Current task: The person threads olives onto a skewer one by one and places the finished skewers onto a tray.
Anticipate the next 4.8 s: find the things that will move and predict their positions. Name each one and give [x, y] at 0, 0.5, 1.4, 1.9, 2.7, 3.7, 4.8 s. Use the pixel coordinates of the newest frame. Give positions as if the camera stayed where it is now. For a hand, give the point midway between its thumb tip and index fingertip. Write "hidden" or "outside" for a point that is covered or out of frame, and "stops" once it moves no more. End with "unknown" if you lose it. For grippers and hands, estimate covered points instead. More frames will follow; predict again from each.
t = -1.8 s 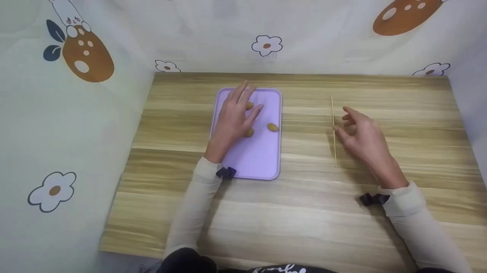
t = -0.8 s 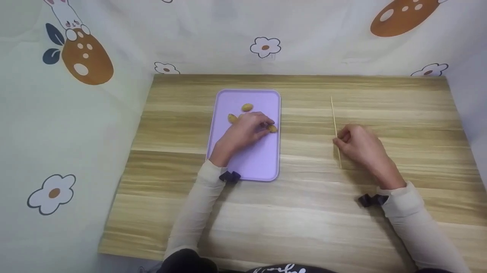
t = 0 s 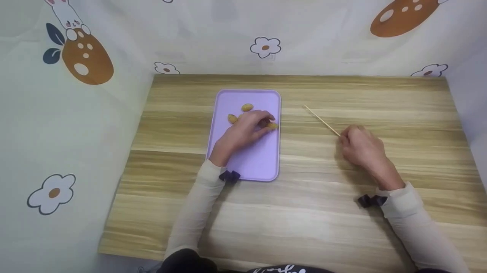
thin wooden skewer: [333, 130] [333, 125] [310, 126] [302, 125] [297, 125] [296, 125] [295, 116]
yellow-green olive: [272, 126] [266, 106] [261, 99] [263, 102] [262, 106] [267, 111] [245, 95]
left hand: [270, 127] [264, 109] [257, 101] [260, 104] [262, 108] [267, 114] [244, 98]
right hand: [340, 141] [336, 131] [318, 135] [316, 138] [312, 141] [312, 140] [319, 135]

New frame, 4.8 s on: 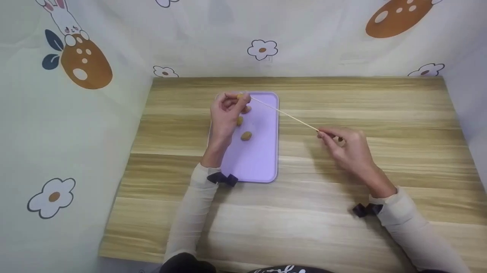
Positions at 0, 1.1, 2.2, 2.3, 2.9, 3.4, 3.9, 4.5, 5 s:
yellow-green olive: [242, 97] [249, 100] [257, 105] [258, 105] [263, 108] [268, 111] [273, 114] [278, 118] [281, 120]
left hand: [241, 100] [251, 104] [259, 108] [260, 108] [265, 111] [269, 114] [274, 117] [278, 121] [281, 123]

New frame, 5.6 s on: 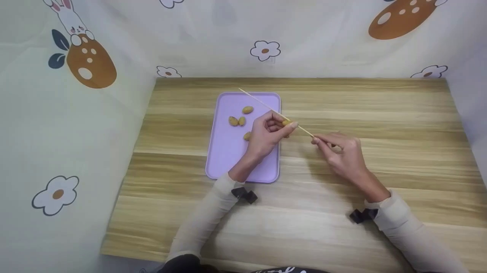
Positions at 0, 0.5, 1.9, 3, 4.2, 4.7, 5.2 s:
yellow-green olive: [287, 124] [290, 126] [304, 128] [310, 122] [303, 127] stops
yellow-green olive: [248, 136] [248, 136] [248, 136] hidden [250, 98] [246, 94] [246, 93]
left hand: [287, 126] [291, 129] [294, 131] [252, 136] [244, 98] [238, 95] [239, 95]

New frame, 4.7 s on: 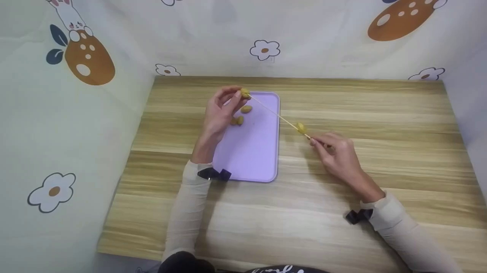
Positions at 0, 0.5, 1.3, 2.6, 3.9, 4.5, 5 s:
yellow-green olive: [245, 93] [245, 92] [254, 96] [267, 106] [275, 113] [279, 116] [283, 119]
left hand: [238, 94] [238, 93] [249, 100] [262, 110] [269, 117] [274, 120] [277, 123]

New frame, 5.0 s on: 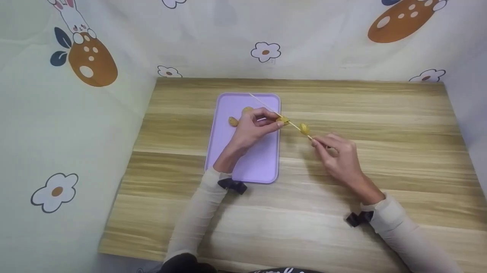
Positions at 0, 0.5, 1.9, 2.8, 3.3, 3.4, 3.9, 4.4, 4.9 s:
yellow-green olive: [283, 121] [285, 124] [291, 128] [294, 124] [293, 124] [292, 125] [291, 127] [286, 132] [285, 134]
yellow-green olive: [233, 121] [233, 121] [233, 121] [233, 122] [233, 120] [232, 118] [235, 111] [239, 103] [239, 103]
left hand: [277, 124] [280, 127] [281, 127] [233, 121] [232, 122] [232, 120] [234, 106] [235, 101] [235, 101]

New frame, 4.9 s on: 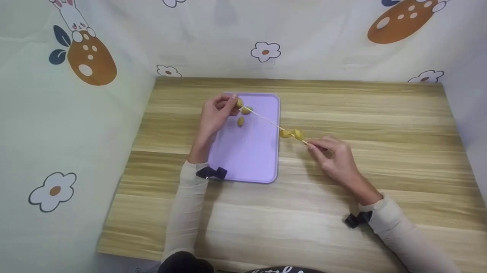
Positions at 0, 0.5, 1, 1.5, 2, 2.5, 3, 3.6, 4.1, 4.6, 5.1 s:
yellow-green olive: [239, 102] [238, 103] [241, 105] [245, 109] [249, 110] [252, 112] hidden hidden hidden hidden hidden
left hand: [235, 101] [234, 101] [236, 102] [240, 107] [244, 110] [247, 111] [252, 113] [256, 114] [261, 115] [264, 117] [267, 119]

